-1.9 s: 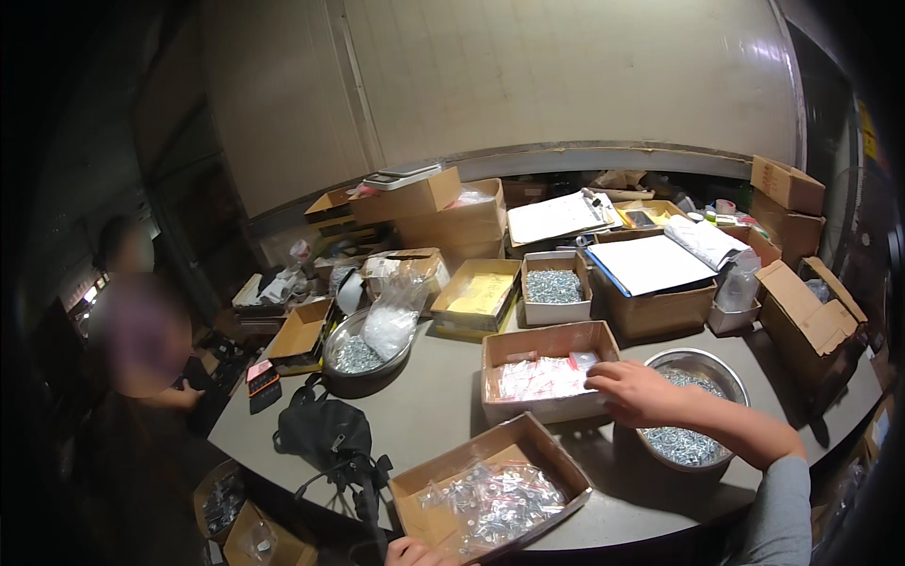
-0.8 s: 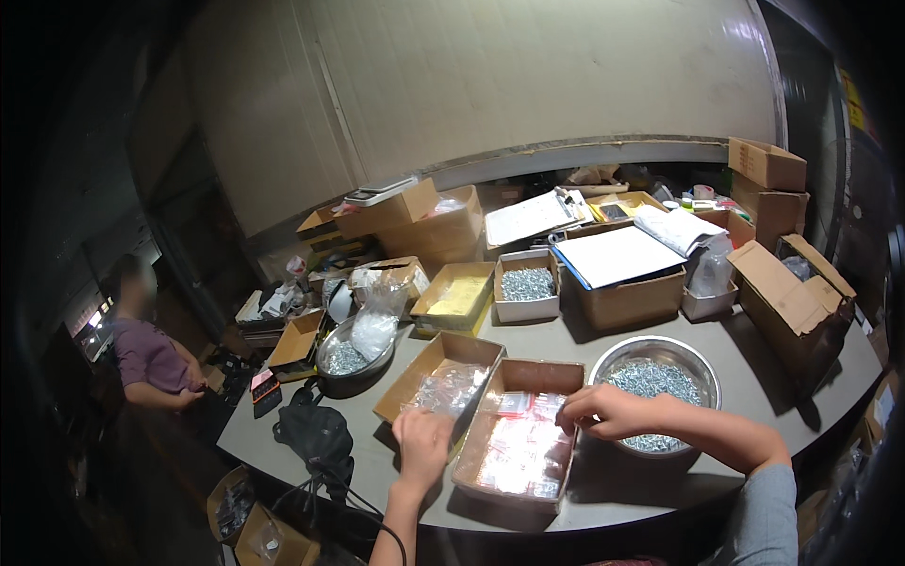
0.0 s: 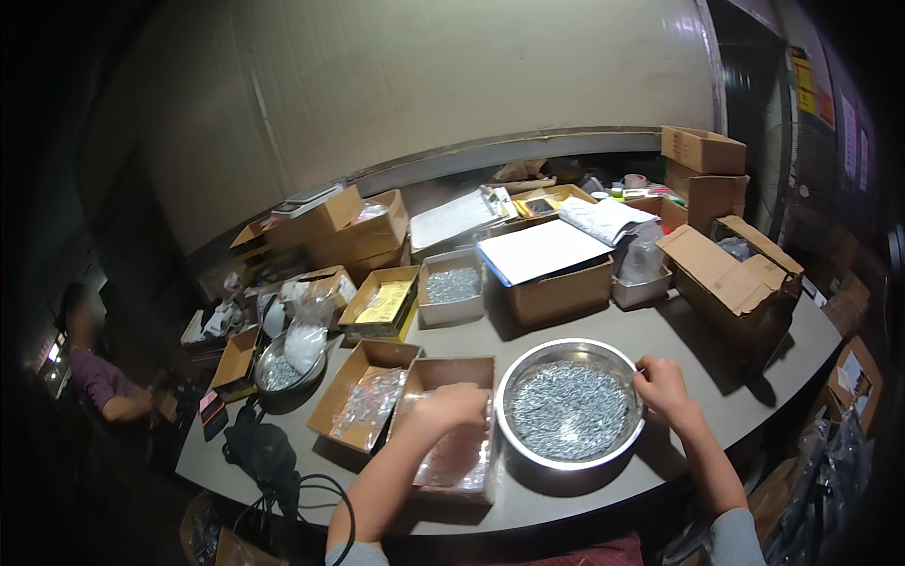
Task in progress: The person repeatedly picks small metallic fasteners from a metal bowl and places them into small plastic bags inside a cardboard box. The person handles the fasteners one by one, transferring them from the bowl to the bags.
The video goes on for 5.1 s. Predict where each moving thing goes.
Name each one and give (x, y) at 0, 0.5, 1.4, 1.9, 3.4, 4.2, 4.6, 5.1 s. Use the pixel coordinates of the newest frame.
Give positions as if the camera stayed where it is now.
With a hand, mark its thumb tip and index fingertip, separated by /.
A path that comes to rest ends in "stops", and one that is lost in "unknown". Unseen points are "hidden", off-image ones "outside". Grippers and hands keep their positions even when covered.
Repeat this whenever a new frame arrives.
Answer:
small clear zip bag: hidden hidden hidden hidden hidden (449, 392) (478, 378) (498, 360)
left hand: (482, 425)/(476, 413) (295, 484)/(295, 443) (204, 464)/(205, 458) (471, 432)/(474, 407) (454, 395)/(459, 393) (449, 385)/(453, 379) (486, 367)/(477, 369) (500, 358)/(502, 350)
right hand: (638, 374)/(637, 370) (635, 374)/(644, 373) (597, 390)/(592, 372) (550, 420)/(538, 404) (530, 375)/(528, 395) (531, 387)/(531, 399) (527, 382)/(522, 395) (532, 362)/(524, 370)

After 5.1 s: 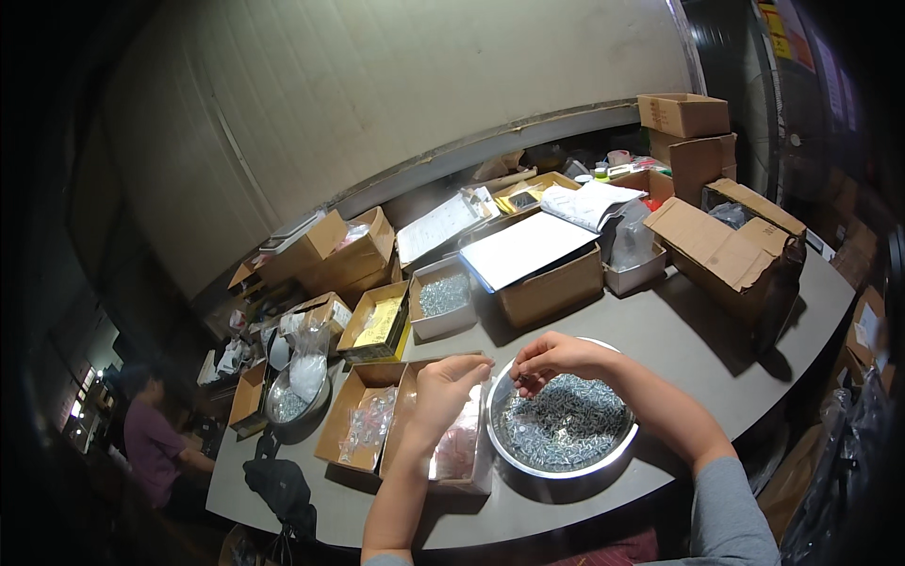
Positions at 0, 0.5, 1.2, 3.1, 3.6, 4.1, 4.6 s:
small clear zip bag: (484, 374) (486, 383) (521, 411) (507, 408) hidden hidden hidden
small clear zip bag: hidden hidden hidden hidden hidden (520, 416) (496, 389)
pinch of small metal fasteners: (525, 382) (528, 378) (529, 389) (508, 416) hidden hidden hidden
left hand: (485, 371)/(487, 362) (489, 378)/(483, 379) (538, 413)/(522, 411) (500, 395)/(498, 396) (357, 390)/(348, 390) (504, 405)/(493, 373) (495, 402)/(497, 373)
right hand: (521, 369)/(514, 378) (527, 364)/(519, 372) (538, 383)/(526, 381) (519, 401)/(524, 402) (533, 432)/(538, 417) (513, 401)/(510, 399) (515, 402)/(499, 374)

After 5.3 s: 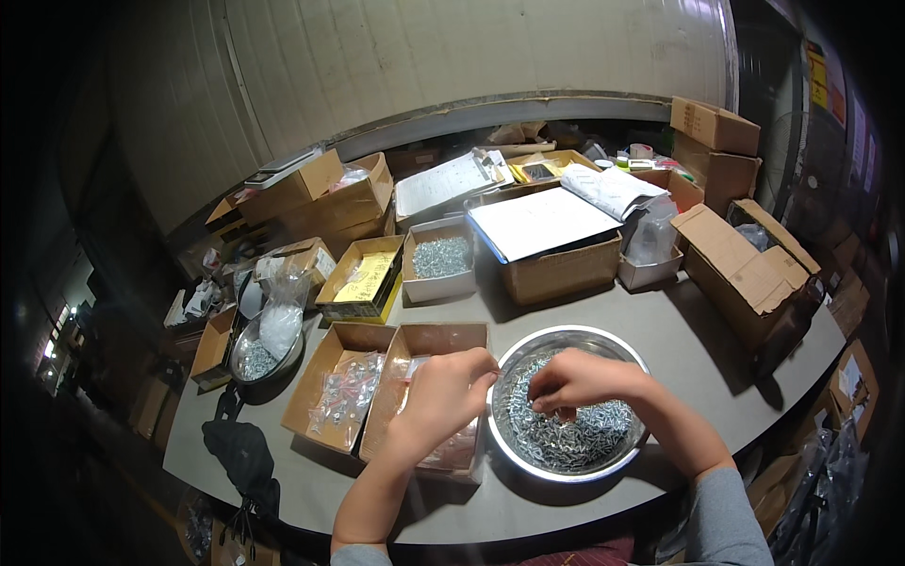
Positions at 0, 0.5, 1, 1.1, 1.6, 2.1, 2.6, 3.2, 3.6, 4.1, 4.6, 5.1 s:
small clear zip bag: (493, 379) (505, 378) (501, 382) (500, 381) (514, 376) (534, 406) (535, 403) (533, 382) (528, 392) (523, 391) (527, 395) hidden
pinch of small metal fasteners: (544, 406) (553, 392) (548, 388) (549, 387) (552, 372) (542, 391) (537, 399) (532, 391) (527, 401) (523, 401) (527, 406) hidden
left hand: (491, 376)/(492, 372) (496, 378)/(505, 371) (499, 382)/(495, 379) (499, 380)/(493, 379) (517, 379)/(502, 380) (556, 417)/(539, 398) (551, 415)/(540, 396) (531, 387)/(530, 368) (527, 389)/(522, 389) (521, 382)/(516, 380) (520, 386)/(517, 378) (361, 355)/(350, 343)
right hand: (538, 409)/(541, 409) (543, 378)/(543, 389) (557, 387)/(535, 379) (559, 381)/(539, 376) (559, 365)/(546, 365) (560, 380)/(547, 373) (565, 393)/(547, 382) (550, 392)/(547, 377) (535, 393)/(538, 376) (531, 388)/(537, 378) (538, 394)/(532, 386) (553, 437)/(559, 411)

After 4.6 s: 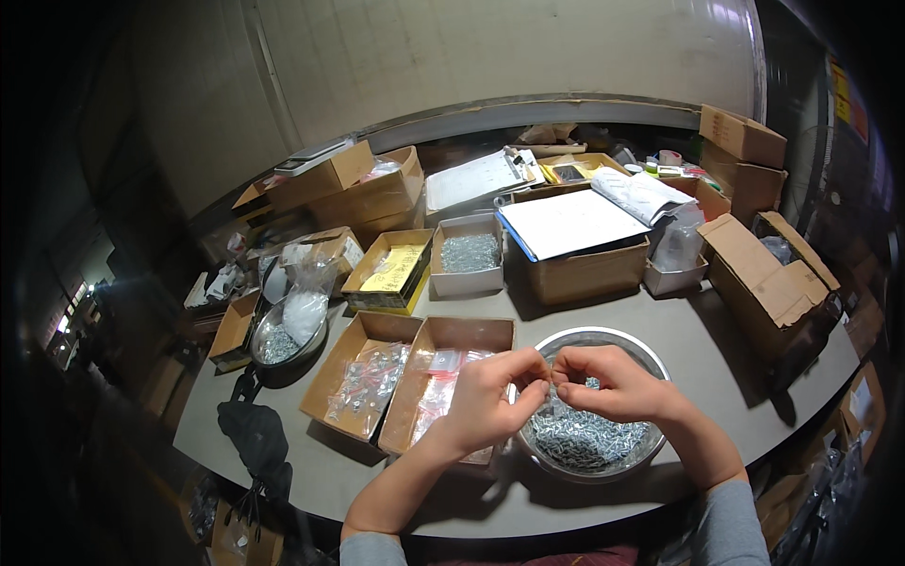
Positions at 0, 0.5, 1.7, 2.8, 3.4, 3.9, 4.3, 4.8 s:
small clear zip bag: hidden hidden hidden hidden hidden (456, 358) (471, 361) (489, 352)
pinch of small metal fasteners: hidden hidden (553, 397) (552, 370) (546, 372) (544, 362) (548, 375) (549, 374)
left hand: (544, 383)/(542, 375) (385, 345)/(375, 333) (462, 398)/(468, 386) (464, 380)/(476, 365) (439, 406)/(438, 394) (441, 361)/(461, 337) (467, 360)/(480, 344) (480, 358)/(496, 335)
right hand: (561, 392)/(555, 384) (571, 437)/(578, 412) (554, 387)/(540, 391) (556, 363)/(544, 366) (557, 366)/(540, 365) (561, 362)/(538, 348) (557, 373)/(542, 359) (555, 364)/(540, 359)

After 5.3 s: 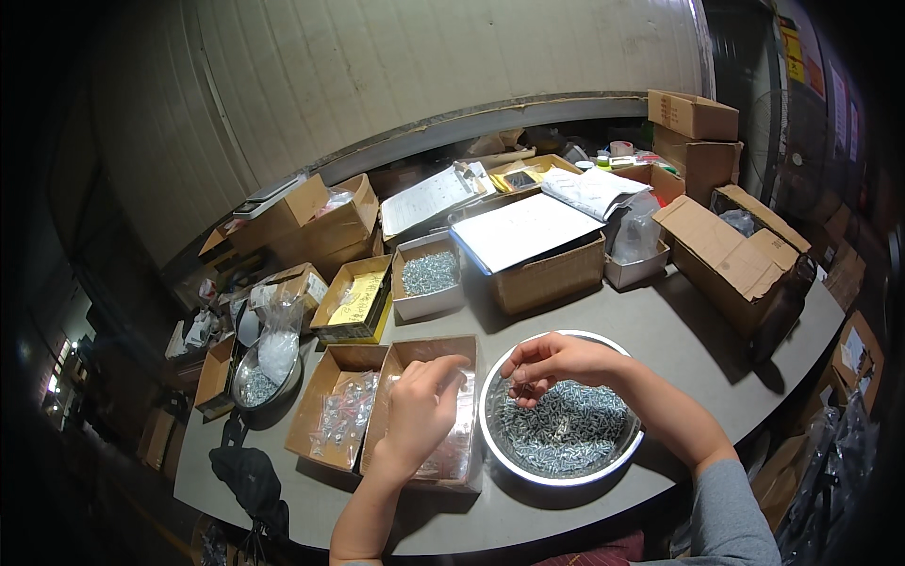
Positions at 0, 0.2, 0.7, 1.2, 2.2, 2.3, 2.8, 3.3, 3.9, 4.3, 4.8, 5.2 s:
small clear zip bag: (460, 379) (464, 382) (465, 384) (480, 394) (503, 410) (503, 412) (497, 421) (521, 433) (534, 429) (538, 431) (540, 428) (535, 421)
pinch of small metal fasteners: (519, 386) (522, 388) (520, 384) (520, 374) (520, 405) (521, 406) hidden hidden hidden hidden hidden hidden
pinch of small metal fasteners: hidden hidden hidden hidden hidden hidden hidden (566, 426) (551, 409) (544, 403) (535, 413) (535, 428)
left hand: (457, 378)/(462, 362) (456, 380)/(467, 366) (464, 383)/(466, 372) (487, 394)/(465, 400) (507, 410)/(484, 410) (507, 411)/(485, 411) (506, 425)/(493, 412) (525, 442)/(517, 425) (537, 442)/(535, 421) (545, 441)/(540, 416) (555, 442)/(545, 414) (543, 429)/(538, 406)
right hand: (519, 376)/(505, 376) (521, 384)/(507, 381) (516, 368)/(507, 377) (526, 383)/(505, 370) (533, 415)/(520, 412) (535, 417)/(524, 416) (560, 445)/(559, 441) (567, 423)/(562, 426) (554, 389)/(537, 398) (553, 375)/(534, 379) (546, 383)/(533, 381) (557, 405)/(549, 383)

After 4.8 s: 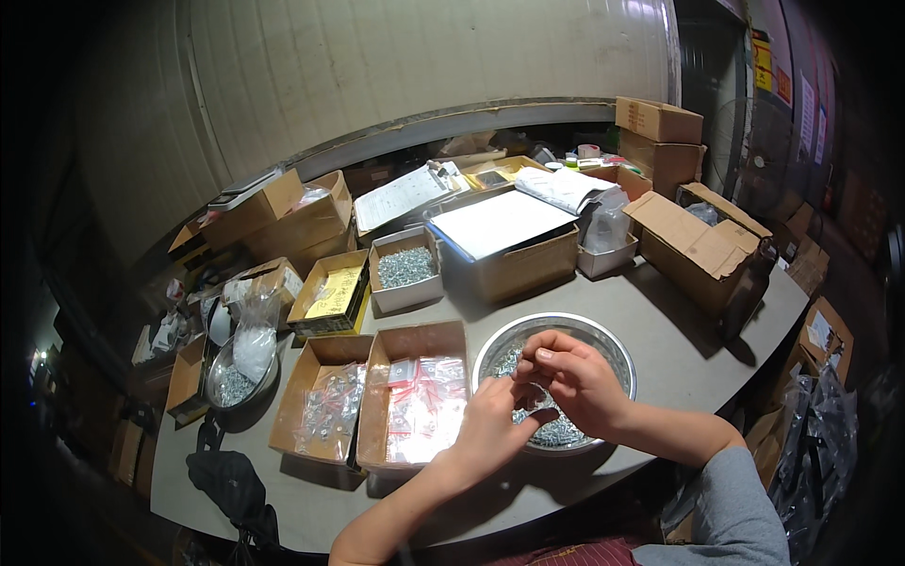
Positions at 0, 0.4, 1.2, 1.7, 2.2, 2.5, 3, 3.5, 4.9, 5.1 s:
small clear zip bag: (534, 403) (530, 395) (499, 378) (515, 384) (511, 376) (498, 364) (492, 385) (486, 383) hidden hidden
pinch of small metal fasteners: (532, 385) (530, 402) (499, 387) (514, 393) (511, 385) (501, 375) (493, 395) (487, 393) hidden hidden
left hand: (551, 415)/(538, 389) (538, 403)/(532, 380) (500, 381)/(514, 357) (515, 401)/(519, 353) (513, 390)/(505, 343) (497, 380)/(495, 350) (486, 371)/(480, 380) (477, 368)/(472, 376) (417, 417)/(417, 411) (411, 390)/(418, 383)
right hand: (541, 355)/(527, 354) (550, 379)/(539, 359) (570, 410)/(558, 403) (543, 381)/(530, 365) (528, 381)/(527, 373) (513, 359)/(512, 349) (498, 374)/(495, 367) (492, 373)/(499, 375) (527, 372)/(517, 383) (535, 369)/(520, 383)

